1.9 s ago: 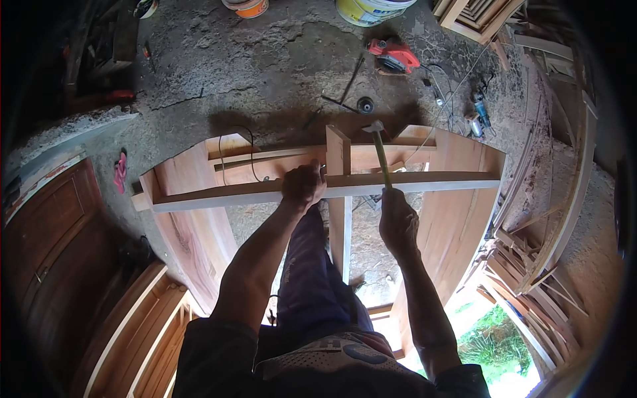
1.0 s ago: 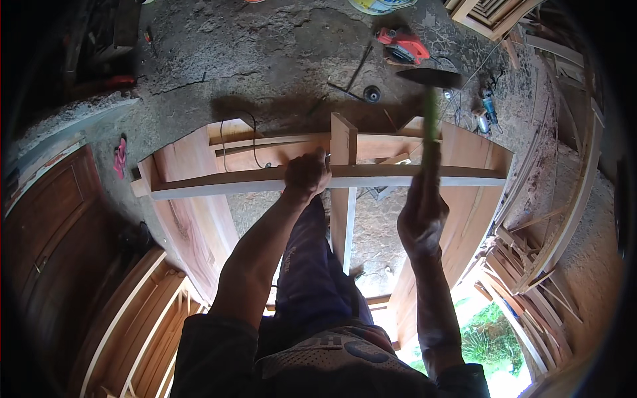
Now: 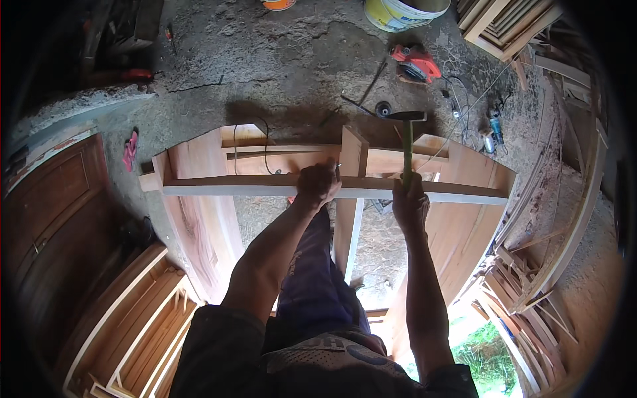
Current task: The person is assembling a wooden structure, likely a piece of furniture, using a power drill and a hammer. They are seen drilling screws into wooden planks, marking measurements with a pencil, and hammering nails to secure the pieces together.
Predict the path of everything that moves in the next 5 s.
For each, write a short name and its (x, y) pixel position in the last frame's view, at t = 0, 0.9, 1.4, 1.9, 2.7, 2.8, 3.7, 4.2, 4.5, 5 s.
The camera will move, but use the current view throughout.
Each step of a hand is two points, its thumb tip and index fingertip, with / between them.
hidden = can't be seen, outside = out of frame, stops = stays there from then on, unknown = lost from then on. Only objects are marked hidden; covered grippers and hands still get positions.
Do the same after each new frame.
green-handled hammer: (408, 149) (413, 147) (418, 146) (423, 143) (411, 137) (411, 133) (421, 136) (412, 133) (406, 133) (401, 138)
left hand: (334, 167)/(328, 170) (330, 168)/(332, 168) (321, 165)/(320, 163) (302, 163)/(297, 167) (295, 160)/(292, 160) (293, 156)/(291, 156) (304, 158)/(301, 155) (305, 154)/(302, 151) (340, 148)/(333, 148) (335, 155)/(329, 152)
right hand: (397, 180)/(405, 170) (402, 172)/(408, 177) (403, 171)/(410, 174) (405, 168)/(413, 172) (398, 163)/(405, 168) (399, 160)/(405, 162) (406, 160)/(413, 164) (400, 160)/(404, 162) (396, 162)/(402, 165) (393, 165)/(398, 168)

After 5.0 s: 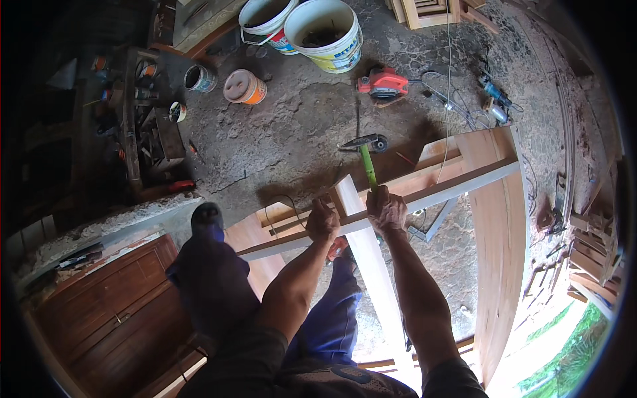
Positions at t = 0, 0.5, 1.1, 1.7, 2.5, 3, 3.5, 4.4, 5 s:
green-handled hammer: (368, 166) (373, 161) (377, 163) (383, 163) (306, 159) (328, 164) (353, 152) stops
left hand: (328, 206)/(323, 205) (332, 214)/(330, 219) (312, 185)/(307, 190) (301, 106)/(301, 108) (326, 110)/(331, 109) (331, 175)/(348, 183) (343, 185)/(345, 185) stops
right hand: (372, 194)/(380, 194) (372, 199)/(379, 203) (368, 203)/(373, 205) (370, 185)/(370, 193) (285, 155)/(285, 158) (318, 154)/(316, 155) (356, 143)/(354, 146) (371, 164)/(372, 170) (363, 156)/(360, 155)

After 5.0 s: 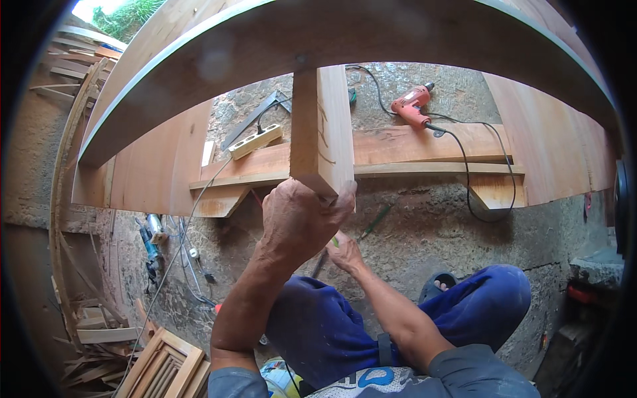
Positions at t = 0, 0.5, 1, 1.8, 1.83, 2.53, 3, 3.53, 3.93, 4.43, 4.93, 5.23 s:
green-handled hammer: (335, 242) (395, 237) stops
orange corded power drill: (412, 104) (412, 104) (413, 101) (374, 252) (372, 252) (355, 248) (355, 249) (365, 245) (373, 240) (361, 247) stops
small metal nail: hidden (283, 180) (261, 209) hidden hidden hidden hidden hidden hidden hidden hidden hidden
left hand: (346, 196)/(329, 190) (271, 197)/(274, 185) (250, 214)/(261, 210) (361, 232)/(369, 234) (363, 234)/(369, 235) (348, 228)/(350, 229) (350, 229)/(352, 228) (366, 226)/(366, 227) (372, 224)/(368, 226) (359, 225)/(361, 226) (356, 226)/(356, 226) (354, 225)/(354, 226)
right hand: (325, 236)/(332, 238) (403, 152)/(408, 152) (411, 119)/(419, 106) (400, 284)/(390, 273) (398, 284)/(387, 274) (383, 274)/(376, 256) (382, 281)/(377, 255) (397, 277)/(384, 248) (397, 277)/(389, 248) (385, 278)/(381, 250) stops

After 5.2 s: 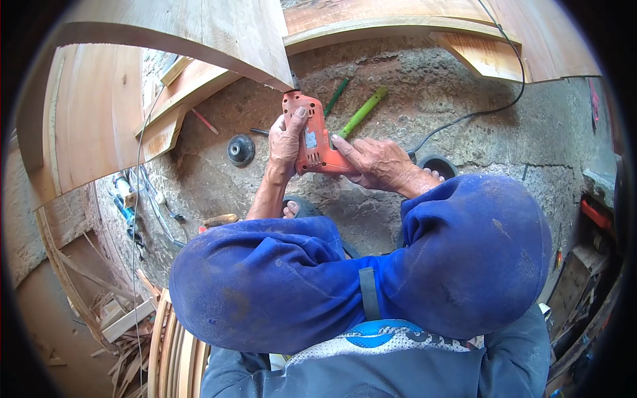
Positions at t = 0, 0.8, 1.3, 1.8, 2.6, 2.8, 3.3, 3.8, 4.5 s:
left hand: (301, 110)/(306, 114) (298, 109)/(305, 110) (305, 121)/(306, 124) (312, 121)/(312, 125) (307, 117)/(307, 120) (308, 116)/(308, 119) (309, 113)/(309, 116) (311, 111)/(311, 113) (309, 108)/(310, 110)
right hand: (353, 174)/(338, 137) (350, 175)/(337, 137) (350, 178)/(341, 141) (357, 173)/(353, 147) (355, 173)/(351, 149) (358, 171)/(353, 147) (358, 171)/(352, 144) (360, 167)/(353, 140) (354, 160)/(348, 135)

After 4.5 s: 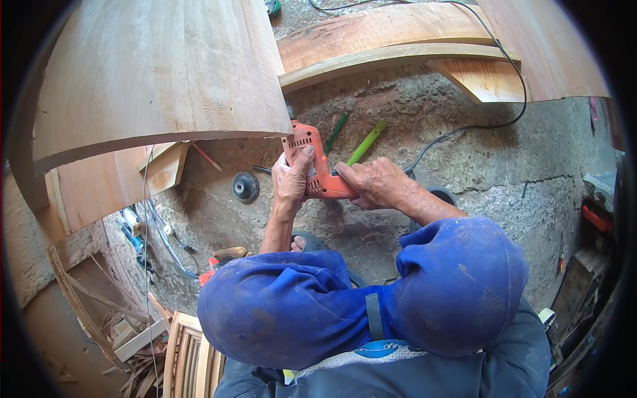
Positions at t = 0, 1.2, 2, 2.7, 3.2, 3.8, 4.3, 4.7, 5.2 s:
green-handled hammer: (364, 146) (364, 146) (364, 146) (347, 168) (350, 168) (352, 169) (353, 128) (338, 130) (321, 121)
orange corded power drill: (311, 162) (414, 158) (451, 136) stops
small metal nail: hidden (318, 161) (287, 159) hidden hidden hidden hidden hidden hidden
left hand: (310, 149)/(311, 148) (313, 164)/(318, 158) (274, 144)/(273, 140) (268, 111)/(275, 112) (266, 105)/(278, 107) (253, 93)/(273, 89) (243, 93)/(267, 87) (247, 97)/(265, 93) (271, 101)/(273, 98)
right hand: (357, 195)/(349, 172) (455, 188)/(436, 178) (461, 167)/(453, 147) (359, 176)/(344, 163) (361, 178)/(346, 163) (358, 171)/(354, 167) (358, 134)/(361, 126) (349, 134)/(341, 134) (344, 129)/(326, 128)

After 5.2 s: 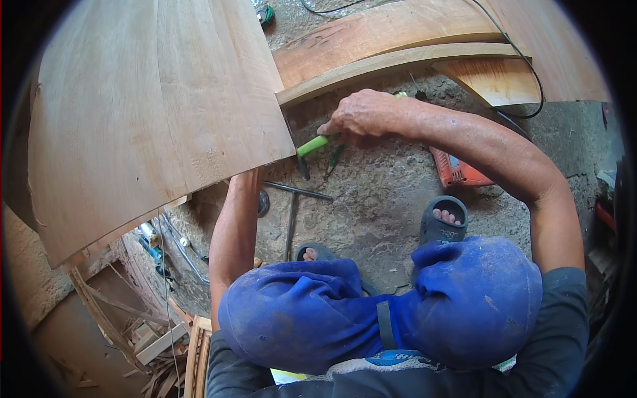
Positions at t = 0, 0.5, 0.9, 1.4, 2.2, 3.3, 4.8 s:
green-handled hammer: (326, 138) (329, 138) (339, 160) (358, 175) (342, 143) (335, 130) (346, 178)
left hand: (277, 115)/(279, 110) (268, 115)/(272, 109) (163, 210)/(133, 180) (119, 157)/(109, 145) (122, 160)/(110, 149) (123, 163)/(105, 154) (119, 165)/(114, 149)
right hand: (352, 144)/(334, 142) (349, 141)/(342, 140) (369, 157)/(364, 150) (365, 166)/(370, 153) (352, 147)/(366, 138) (349, 145)/(364, 136) (368, 171)/(372, 164)

